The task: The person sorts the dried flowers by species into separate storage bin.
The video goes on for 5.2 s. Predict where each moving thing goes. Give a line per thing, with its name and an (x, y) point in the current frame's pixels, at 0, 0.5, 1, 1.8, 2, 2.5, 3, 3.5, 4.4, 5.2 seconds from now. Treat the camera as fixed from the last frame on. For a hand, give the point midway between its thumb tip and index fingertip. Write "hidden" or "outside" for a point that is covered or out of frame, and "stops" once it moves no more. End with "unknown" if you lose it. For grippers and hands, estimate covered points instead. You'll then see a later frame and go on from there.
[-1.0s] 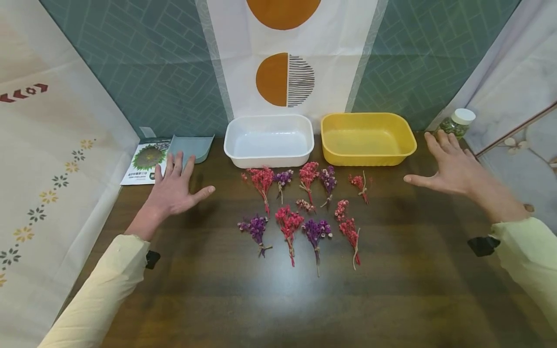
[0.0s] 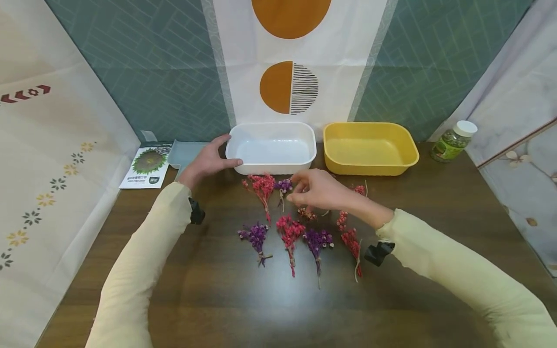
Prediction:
red dried flower bunch: (263, 190) (263, 190) (263, 190) (256, 187) (256, 188) (255, 188) (253, 188) (258, 184) (270, 161) (272, 143)
right hand: (287, 192) (266, 195) (259, 201) (256, 202) (257, 199) (258, 198) (258, 197) (264, 194) (278, 172) (282, 153)

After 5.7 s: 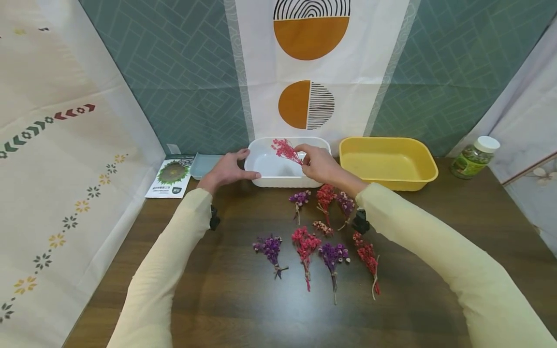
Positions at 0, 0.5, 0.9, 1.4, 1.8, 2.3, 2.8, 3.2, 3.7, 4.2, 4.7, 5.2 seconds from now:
red dried flower bunch: (286, 151) (280, 153) (280, 156) (277, 161) (276, 166) (278, 170) stops
right hand: (296, 158) (291, 157) (291, 159) (288, 163) (287, 165) (298, 158) (323, 185) (323, 200) stops

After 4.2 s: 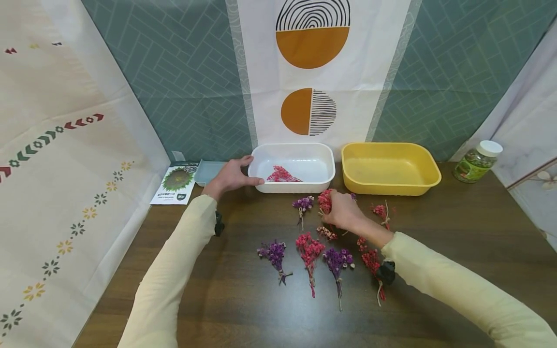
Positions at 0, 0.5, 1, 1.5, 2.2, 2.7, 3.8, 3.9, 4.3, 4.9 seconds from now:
red dried flower bunch: (326, 202) (324, 202) (324, 203) (324, 201) (324, 187) (320, 172) (301, 153) (299, 153) (296, 152) (291, 158)
right hand: (325, 208) (326, 208) (325, 205) (328, 207) (327, 195) (324, 181) (303, 160) (302, 160) (299, 159) (295, 164)

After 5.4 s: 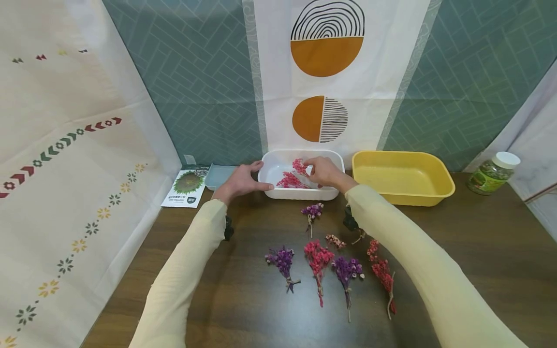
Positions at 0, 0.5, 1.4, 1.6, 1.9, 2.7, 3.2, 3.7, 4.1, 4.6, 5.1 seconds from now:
right hand: (304, 171) (308, 170) (330, 175) (337, 177) (351, 182) (399, 213) (400, 227) (395, 224) stops

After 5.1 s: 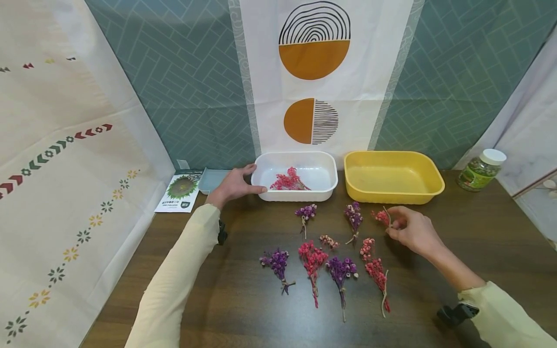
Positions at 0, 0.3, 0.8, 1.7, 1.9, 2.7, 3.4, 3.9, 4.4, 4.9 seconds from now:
small red dried flower sprig: (383, 217) (380, 213) (372, 205) (342, 180) (335, 177) (317, 170) (306, 170) (306, 178) stops
right hand: (386, 221) (382, 217) (375, 208) (346, 183) (338, 180) (319, 171) (310, 170) (308, 171) (311, 166) (321, 191)

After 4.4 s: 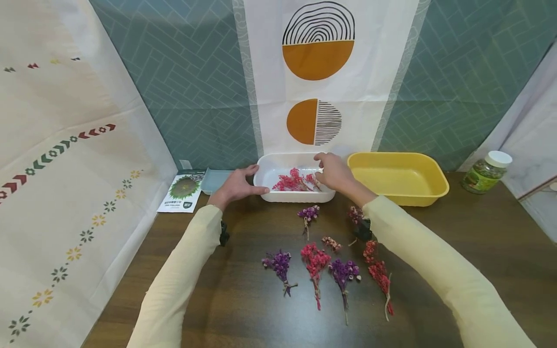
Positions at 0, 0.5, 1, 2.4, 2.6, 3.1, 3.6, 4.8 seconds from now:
red dried flower bunch: (314, 261) (314, 261) (314, 261) (312, 261) (311, 261) (310, 260) (309, 260) (312, 237)
right hand: (314, 167) (324, 192) (326, 232) (310, 270) (309, 269) (308, 270) (309, 270) (315, 249)

